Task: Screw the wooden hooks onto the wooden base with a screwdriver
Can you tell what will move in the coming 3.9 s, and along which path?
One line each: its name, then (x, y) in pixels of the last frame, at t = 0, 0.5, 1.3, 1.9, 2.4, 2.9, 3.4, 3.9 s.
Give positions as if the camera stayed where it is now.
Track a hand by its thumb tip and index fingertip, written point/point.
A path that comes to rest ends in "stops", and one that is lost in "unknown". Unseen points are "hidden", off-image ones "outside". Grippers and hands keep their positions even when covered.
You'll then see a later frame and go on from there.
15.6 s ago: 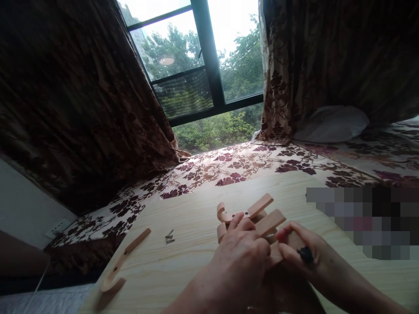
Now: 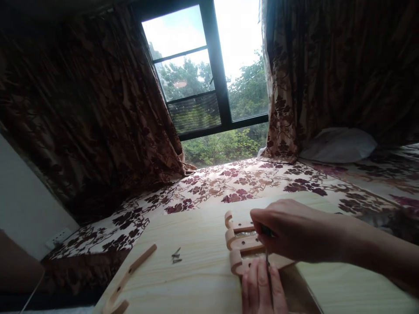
right hand: (267, 231)/(266, 238) (269, 234)/(273, 239) (269, 233)/(274, 239) (269, 231)/(273, 238) (271, 231)/(274, 238) (269, 231)/(271, 237) (267, 231)/(266, 237) (264, 230)/(264, 235)

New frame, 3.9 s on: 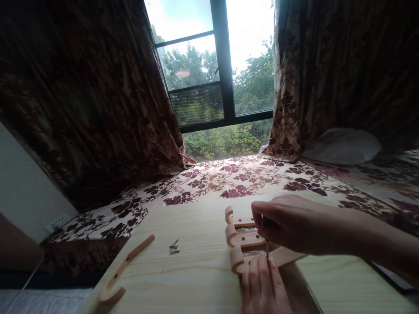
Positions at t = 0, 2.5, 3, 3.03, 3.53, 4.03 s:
black-handled screwdriver: (266, 228) (268, 237) (269, 235) stops
right hand: (268, 228)/(268, 233) (276, 232)/(278, 242) unknown

